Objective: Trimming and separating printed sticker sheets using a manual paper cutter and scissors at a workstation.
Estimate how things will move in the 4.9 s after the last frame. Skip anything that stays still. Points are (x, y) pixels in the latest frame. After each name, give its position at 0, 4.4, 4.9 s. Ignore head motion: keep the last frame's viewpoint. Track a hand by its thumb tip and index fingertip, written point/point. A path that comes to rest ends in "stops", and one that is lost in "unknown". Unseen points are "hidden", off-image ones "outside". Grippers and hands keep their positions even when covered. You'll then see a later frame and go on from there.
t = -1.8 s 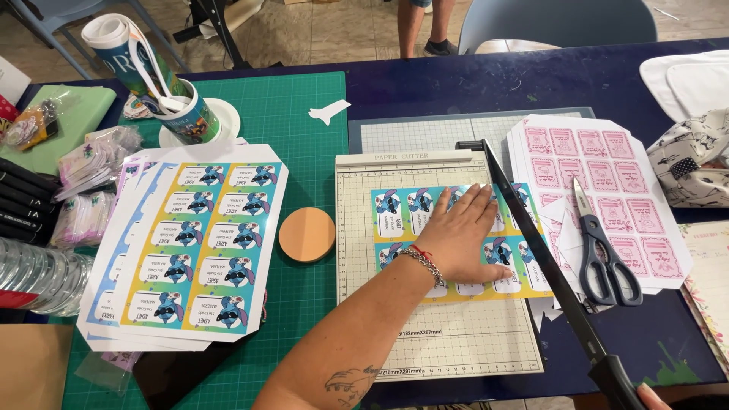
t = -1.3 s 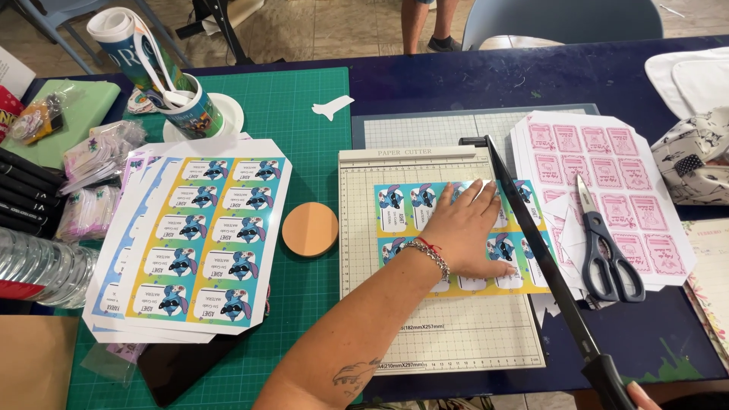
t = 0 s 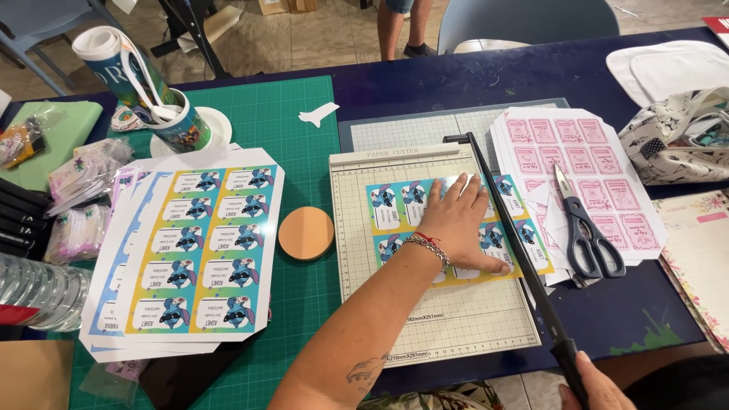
black paper cutter blade arm: (529, 271) hidden (546, 279)
blue and yellow cartoon sticker sheet: (456, 231) (473, 225) (470, 225)

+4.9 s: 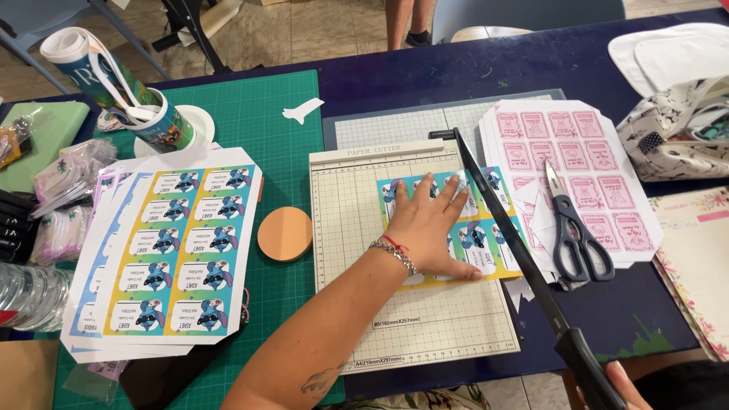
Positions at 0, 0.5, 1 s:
black paper cutter blade arm: (538, 279) (527, 276) (510, 271)

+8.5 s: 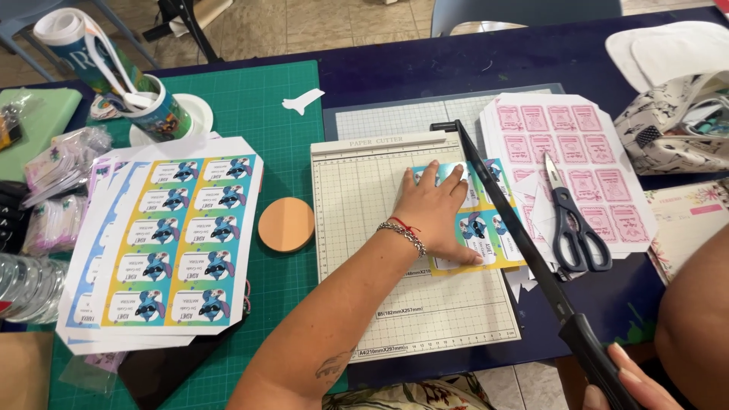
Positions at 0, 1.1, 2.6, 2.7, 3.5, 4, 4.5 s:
black paper cutter blade arm: (541, 273) (518, 272) (575, 274) (569, 266) (543, 264) stops
blue and yellow cartoon sticker sheet: (464, 216) (470, 219) (448, 219) (448, 217) (470, 213) stops
left hand: (483, 264)/(466, 185) (497, 265)/(471, 185) (463, 257)/(444, 175) (455, 261)/(443, 180) (483, 256)/(463, 175) stops
right hand: (596, 409)/(618, 380) (555, 375)/(567, 343) (630, 366)/(669, 337) (620, 381)/(652, 323) (642, 357)/(613, 327) (640, 362)/(613, 331) (637, 366)/(610, 335)

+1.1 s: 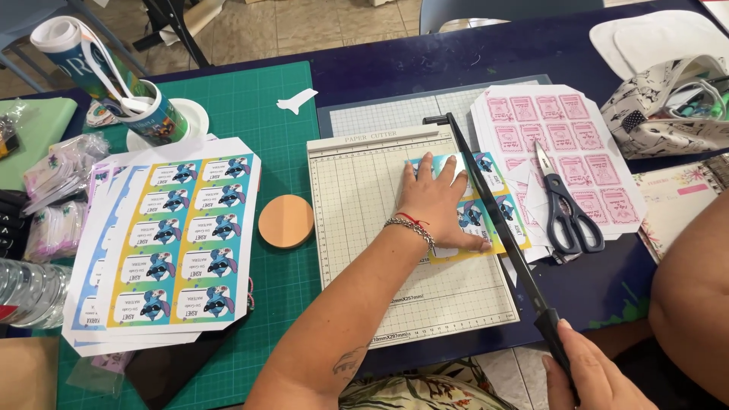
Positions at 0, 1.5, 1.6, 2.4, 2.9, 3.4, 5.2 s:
black paper cutter blade arm: (514, 255) (567, 250) (561, 245) (538, 248) (538, 248) (538, 250) hidden
blue and yellow cartoon sticker sheet: (465, 207) (444, 207) (444, 205) (465, 201) stops
left hand: (493, 249)/(465, 174) (460, 243)/(438, 166) (453, 247)/(437, 170) (479, 242)/(456, 165) stops
right hand: (554, 352)/(564, 320) (623, 334)/(658, 304) (614, 350)/(642, 294) (636, 331)/(608, 305) (635, 336)/(608, 309) (632, 341)/(606, 314) unknown

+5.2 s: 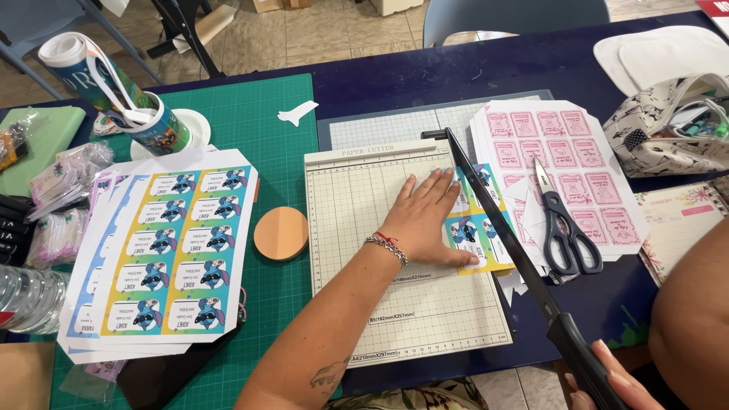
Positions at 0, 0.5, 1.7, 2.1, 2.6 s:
black paper cutter blade arm: hidden (507, 275) (537, 272) (522, 267) (513, 262)
blue and yellow cartoon sticker sheet: (462, 220) (466, 224) (442, 239) (465, 215) (471, 217)
left hand: (478, 264)/(458, 183) (478, 268)/(456, 187) (437, 278)/(431, 239) (467, 267)/(453, 226) (470, 268)/(462, 225)

